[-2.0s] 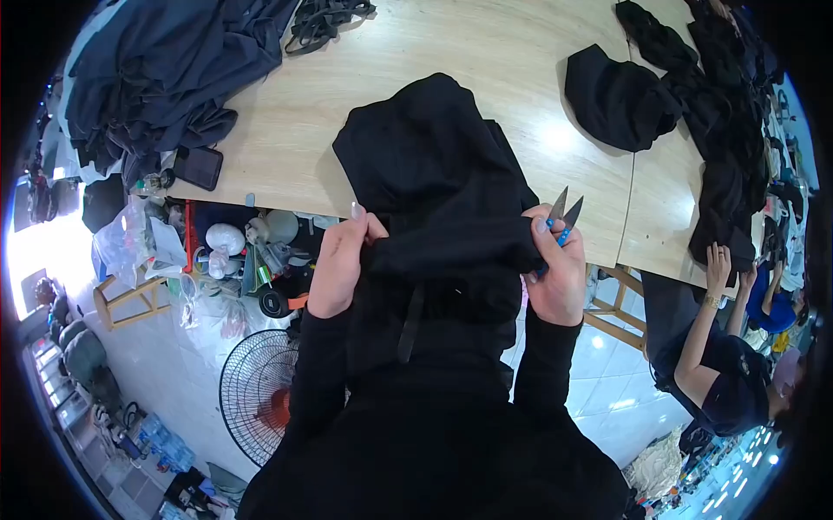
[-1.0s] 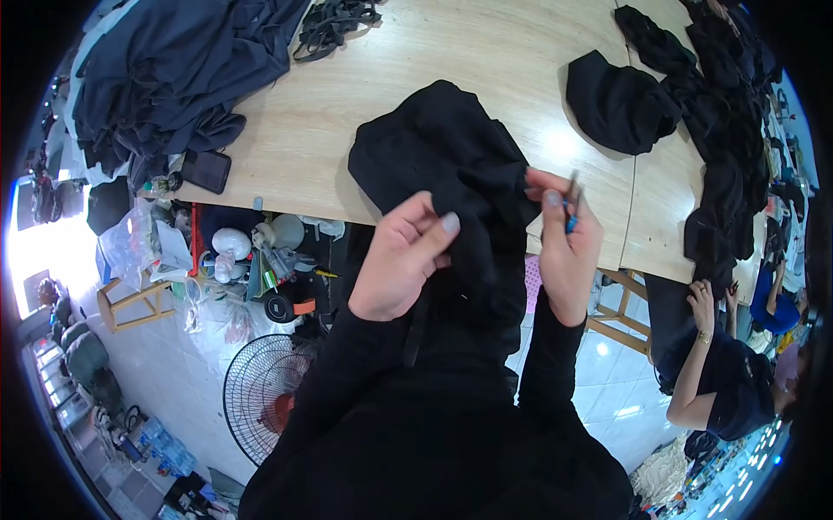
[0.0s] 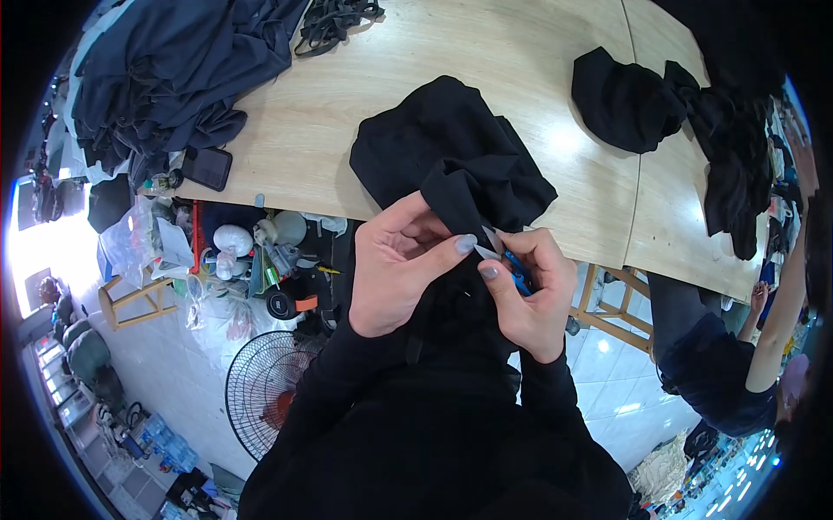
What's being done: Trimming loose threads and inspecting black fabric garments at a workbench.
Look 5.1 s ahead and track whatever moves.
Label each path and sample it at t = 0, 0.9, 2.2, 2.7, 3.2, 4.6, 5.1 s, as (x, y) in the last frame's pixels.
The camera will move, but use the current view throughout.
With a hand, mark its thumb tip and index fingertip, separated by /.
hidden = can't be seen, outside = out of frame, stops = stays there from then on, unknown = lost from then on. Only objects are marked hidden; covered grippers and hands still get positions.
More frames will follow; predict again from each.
black fabric shorts: (453, 166) (454, 163) (437, 138) (399, 119) (374, 118) stops
blue-handled thread snips: (508, 263) (508, 236) (567, 210) (565, 241) hidden hidden hidden
left hand: (466, 243)/(459, 195) (464, 235)/(453, 185) (386, 173)/(404, 140) (396, 189)/(407, 178) (399, 177)/(397, 155) (405, 177)/(401, 154) (407, 177)/(402, 153)
right hand: (475, 265)/(497, 246) (497, 245)/(508, 241) (543, 199)/(549, 200) (545, 234)/(533, 240) outside (675, 487)/(659, 493) (673, 493)/(662, 503)

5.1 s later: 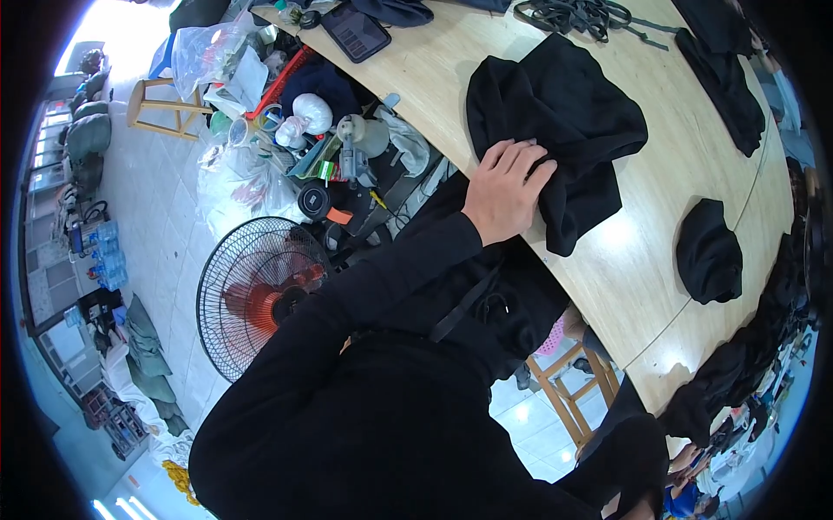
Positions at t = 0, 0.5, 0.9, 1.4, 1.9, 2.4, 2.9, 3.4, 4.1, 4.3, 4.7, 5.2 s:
black fabric shorts: (562, 120) (562, 120) (562, 120) (562, 120) (575, 134) (587, 140) (599, 207) (599, 204) (597, 198) (598, 197) (590, 208) (623, 204)
blue-handled thread snips: hidden hidden hidden hidden (674, 307) (638, 240) (641, 303) (628, 306) (631, 316) (633, 314) (631, 315) (611, 292)
right hand: outside outside outside outside (666, 321)/(670, 310) (621, 216)/(626, 205) (627, 289)/(624, 280) (616, 286)/(622, 263) (618, 291)/(623, 277) (620, 288)/(623, 276) (619, 298)/(623, 286) (596, 282)/(603, 270)

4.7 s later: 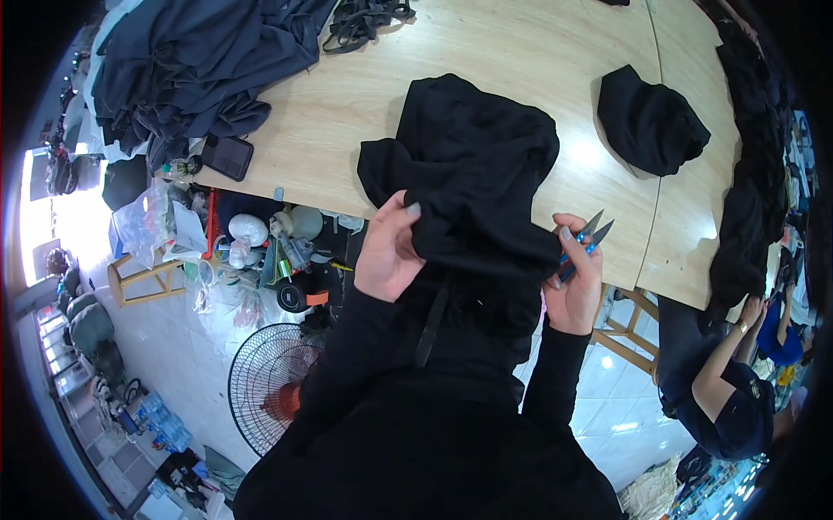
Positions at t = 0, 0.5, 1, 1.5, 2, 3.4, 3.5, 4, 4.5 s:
black fabric shorts: (469, 175) (499, 148) (496, 153) (500, 162) (497, 158) (514, 163) (523, 171) (517, 191) (513, 211)
blue-handled thread snips: (588, 240) (553, 233) (623, 263) (594, 243) (592, 240) (593, 238) (605, 239) (622, 281) (567, 246)
left hand: (413, 208)/(421, 194) (486, 167)/(483, 145) (402, 186)/(395, 175) outside outside (442, 148)/(438, 129) (444, 158)/(446, 144) (451, 177)/(459, 159) (453, 239)/(467, 210)
right hand: (565, 233)/(563, 219) (532, 232)/(532, 217) (604, 248)/(609, 242) (583, 231)/(585, 223) (584, 230)/(586, 219) (584, 228)/(585, 218) (591, 226)/(593, 215) (607, 253)/(617, 241) (528, 237)/(528, 227)

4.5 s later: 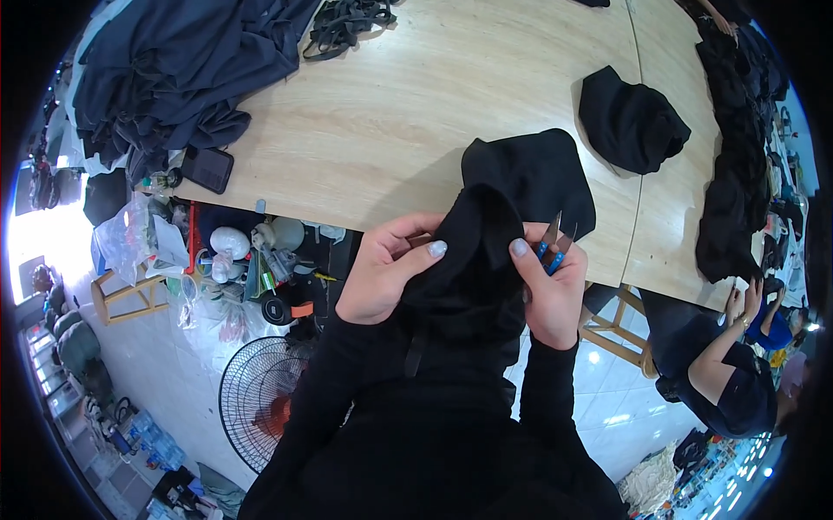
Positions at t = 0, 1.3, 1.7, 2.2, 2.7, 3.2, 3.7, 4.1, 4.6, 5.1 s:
black fabric shorts: (500, 218) (516, 235) (513, 225) (516, 220) (518, 224) (518, 215) (519, 216) (515, 219) (526, 226) (490, 230)
blue-handled thread snips: (553, 250) (610, 249) (572, 273) (548, 281) (572, 268) (528, 272) (517, 274) (575, 249) (625, 274) (618, 246)
left hand: (440, 248)/(453, 219) (423, 249)/(445, 219) (443, 250)/(461, 219) (459, 269)/(479, 219) (459, 272)/(482, 214) (447, 275)/(480, 226) (450, 274)/(484, 230) (458, 273)/(488, 230) (419, 239)/(413, 215) (356, 219)/(393, 198)
right hand: (514, 243)/(514, 233) (582, 228)/(578, 221) (540, 250)/(547, 237) (510, 264)/(516, 267) (564, 274)/(564, 254) (503, 269)/(531, 265) (494, 272)/(521, 272) (545, 242)/(566, 209) (597, 250)/(596, 244) (611, 241)/(609, 262)

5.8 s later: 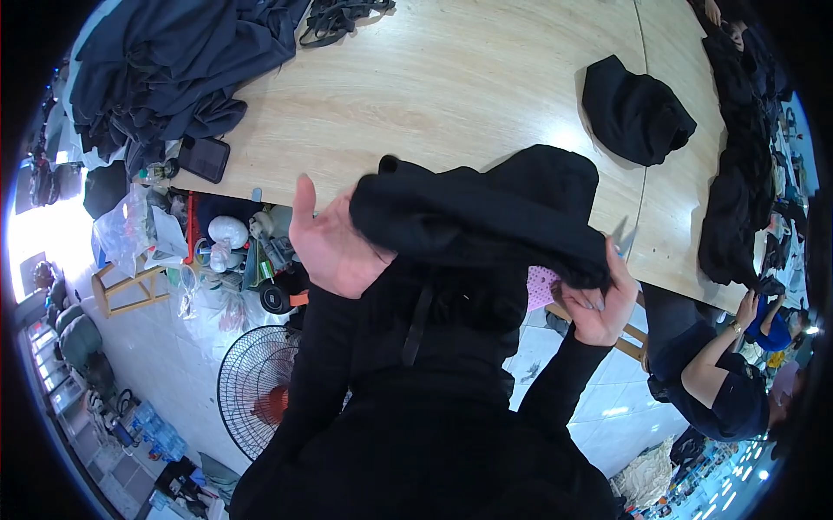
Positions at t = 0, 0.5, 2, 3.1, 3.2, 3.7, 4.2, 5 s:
black fabric shorts: (495, 218) (490, 209) (509, 215) (503, 218) (504, 220) (510, 218) (498, 163) (505, 150)
blue-handled thread snips: (622, 243) (585, 273) (597, 250) (632, 278) (635, 283) (645, 276) (616, 256) (614, 259)
left hand: (316, 194)/(382, 177) (302, 179)/(383, 162) (461, 269)/(505, 229) (387, 217)/(342, 167) (388, 218)/(345, 172) (338, 187)/(375, 157) (403, 208)/(384, 170) (407, 201)/(396, 165)
right hand: (615, 244)/(605, 242) (591, 239)/(583, 233) (577, 254)/(581, 239) (601, 250)/(624, 246) (602, 251)/(628, 248) (632, 261)/(664, 210) (600, 235)/(618, 224) (602, 239)/(596, 230)

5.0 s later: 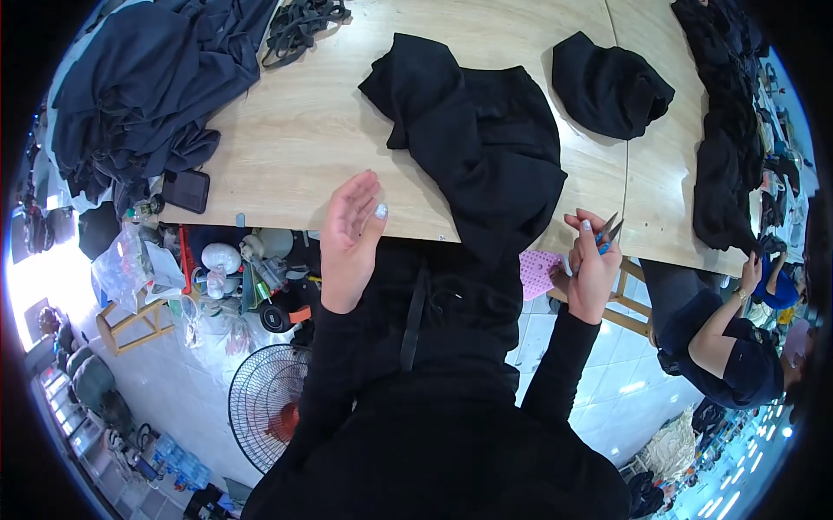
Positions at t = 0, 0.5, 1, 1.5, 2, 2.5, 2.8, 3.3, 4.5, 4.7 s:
black fabric shorts: (476, 146) (476, 146) (446, 161) (547, 107) (527, 133) (531, 157) (500, 144) (499, 154) (495, 172) (491, 171)
blue-handled thread snips: (604, 239) (567, 242) (484, 245) (601, 228) (595, 255) (608, 224) (600, 238) (589, 253) (516, 263) (515, 261)
left hand: (384, 208)/(369, 174) (424, 210)/(407, 168) (390, 192)/(365, 156) (536, 140)/(572, 40) (429, 166)/(426, 133) (489, 125)/(487, 103) (378, 150)/(367, 138) (443, 156)/(447, 139) (481, 249)/(448, 162) (480, 250)/(447, 165)
right hand: (588, 220)/(582, 212) (537, 219)/(547, 204) (481, 239)/(470, 220) (568, 220)/(570, 199) (575, 224)/(586, 211) (592, 198)/(592, 185) (591, 212)/(590, 205) (574, 226)/(571, 217) (482, 263)/(518, 242) (484, 260)/(520, 242)

